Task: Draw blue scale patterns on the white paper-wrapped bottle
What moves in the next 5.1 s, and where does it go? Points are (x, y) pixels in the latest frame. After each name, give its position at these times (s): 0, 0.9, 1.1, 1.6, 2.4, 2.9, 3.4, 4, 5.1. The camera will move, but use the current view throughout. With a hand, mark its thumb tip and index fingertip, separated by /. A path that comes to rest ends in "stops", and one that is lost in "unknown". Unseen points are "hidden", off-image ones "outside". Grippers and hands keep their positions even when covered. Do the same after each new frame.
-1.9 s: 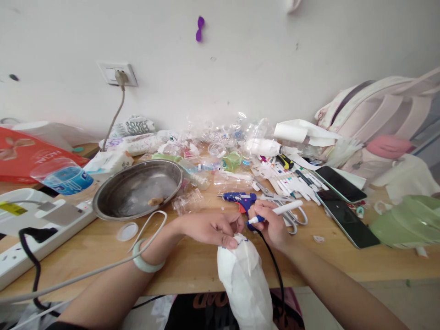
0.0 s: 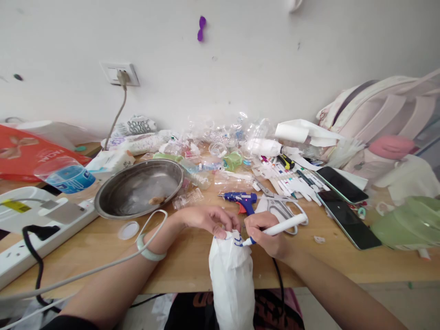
left hand: (227, 241)/(223, 241) (227, 242)/(224, 239) (227, 239)/(224, 243) (234, 241)/(222, 245) (229, 245)/(222, 245) (226, 247)/(217, 246) (230, 246)/(216, 248) (224, 252)/(211, 242) (232, 238)/(222, 245)

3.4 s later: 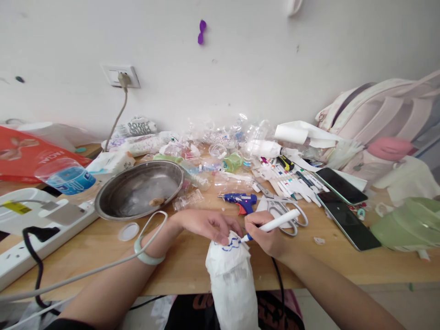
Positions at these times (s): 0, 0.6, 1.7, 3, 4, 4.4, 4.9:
white marker with blue tip: (270, 225) (271, 230) (271, 232) (269, 229) (272, 233) stops
left hand: (230, 247)/(216, 249) (225, 253)/(212, 243) (232, 239)/(222, 246) (228, 247)/(223, 252) (227, 243)/(227, 249) (233, 239)/(220, 245) (231, 246)/(224, 249)
right hand: (246, 225)/(259, 237) (245, 227)/(257, 239) (245, 230)/(258, 239) (243, 230)/(258, 241) (244, 229)/(258, 240) (242, 233)/(255, 244) (245, 231)/(259, 241)

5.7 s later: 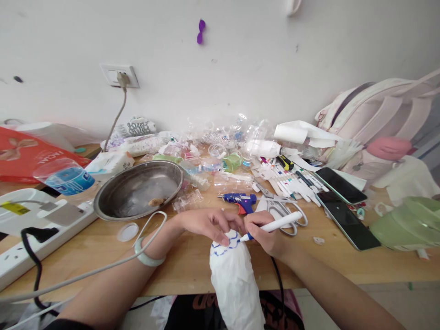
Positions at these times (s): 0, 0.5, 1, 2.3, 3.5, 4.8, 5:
white paper-wrapped bottle: (234, 280) (230, 279) (230, 277) (234, 272) (232, 272) stops
white marker with blue tip: (272, 226) (271, 236) (271, 234) (275, 216) (269, 227) (270, 221) (269, 222)
left hand: (230, 252)/(215, 244) (225, 250)/(222, 252) (233, 243)/(218, 247) (232, 239)/(216, 243) (238, 225)/(226, 237) (231, 228)/(227, 244) (229, 229)/(228, 242)
right hand: (246, 223)/(258, 237) (241, 237)/(253, 248) (241, 236)/(255, 246) (254, 213)/(259, 231) (243, 223)/(254, 234) (245, 217)/(256, 231) (245, 218)/(257, 232)

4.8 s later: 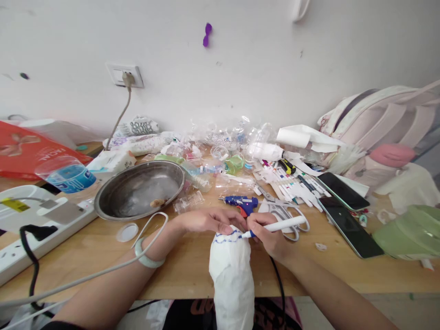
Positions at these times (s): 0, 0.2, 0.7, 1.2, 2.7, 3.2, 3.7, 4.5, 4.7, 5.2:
white paper-wrapped bottle: (232, 279) (233, 279) (230, 280) (231, 280) (232, 273) (231, 270) (229, 272) (241, 276) (241, 277) (239, 280)
white marker with blue tip: (274, 226) (273, 228) (273, 229) (274, 227) (324, 180) (327, 181) (329, 182) (283, 234) (282, 251) (289, 252)
left hand: (235, 233)/(230, 249) (233, 234)/(231, 247) (224, 240)/(213, 248) (225, 240)/(215, 248) (230, 238)/(227, 245) (229, 238)/(226, 245) (227, 238)/(229, 246) (231, 238)/(231, 250) (231, 236)/(229, 247) (242, 250)/(229, 254)
right hand: (248, 222)/(259, 236) (248, 223)/(260, 237) (248, 225)/(260, 239) (249, 224)/(260, 238) (316, 183)/(332, 177) (319, 183)/(330, 180) (327, 181)/(333, 179) (253, 212)/(243, 224) (250, 217)/(249, 231) (251, 230)/(261, 234)

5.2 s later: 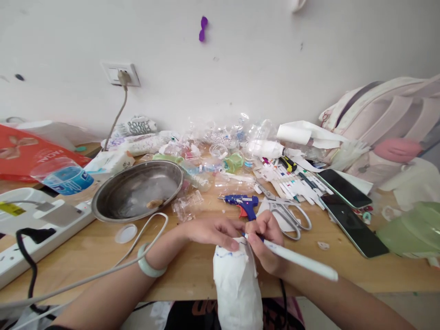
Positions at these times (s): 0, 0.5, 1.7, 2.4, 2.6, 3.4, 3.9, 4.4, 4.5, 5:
white marker with blue tip: (290, 256) (275, 231) (285, 223) (278, 233) (277, 236) (275, 233) (274, 227) (278, 219) (277, 218) (281, 218)
left hand: (240, 254)/(228, 257) (240, 253)/(227, 254) (239, 251)/(227, 258) (236, 244)/(220, 250) (240, 245)/(220, 248) (238, 247)/(220, 252) (238, 247)/(218, 250) (239, 254)/(221, 255) (240, 252)/(221, 252) (232, 236)/(223, 248)
right hand: (249, 232)/(260, 236) (239, 238)/(257, 237) (262, 216)/(264, 230) (245, 235)/(256, 245) (244, 238)/(256, 246) (245, 240)/(260, 246) (246, 235)/(260, 243) (250, 214)/(261, 230) (249, 214)/(259, 229) (253, 209)/(262, 225)

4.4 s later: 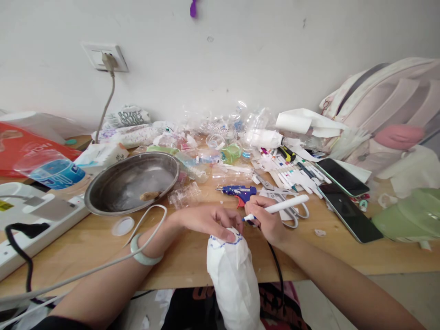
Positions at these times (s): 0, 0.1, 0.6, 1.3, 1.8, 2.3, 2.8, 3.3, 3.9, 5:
white paper-wrapped bottle: (232, 280) (236, 279) (232, 274) (237, 263) (231, 270) (234, 275) (234, 275) (234, 275) (234, 276) (237, 274)
white marker with blue tip: (276, 208) (276, 207) (280, 207) (277, 222) (275, 235) (275, 232) (277, 236) (274, 224) (276, 213) (278, 212)
left hand: (236, 244)/(217, 246) (237, 242)/(218, 243) (228, 226)/(219, 238) (226, 216)/(229, 229) (226, 223)/(224, 235) (230, 231)/(225, 241) (232, 232)/(230, 242) (231, 232)/(227, 240) (230, 232)/(223, 239) (219, 262)/(222, 237)
right hand: (248, 204)/(259, 219) (247, 204)/(257, 219) (251, 198)/(260, 215) (247, 215)/(256, 230) (241, 230)/(252, 243) (241, 229)/(255, 239) (240, 232)/(255, 242) (243, 225)/(257, 235) (247, 214)/(258, 228) (252, 206)/(260, 224)

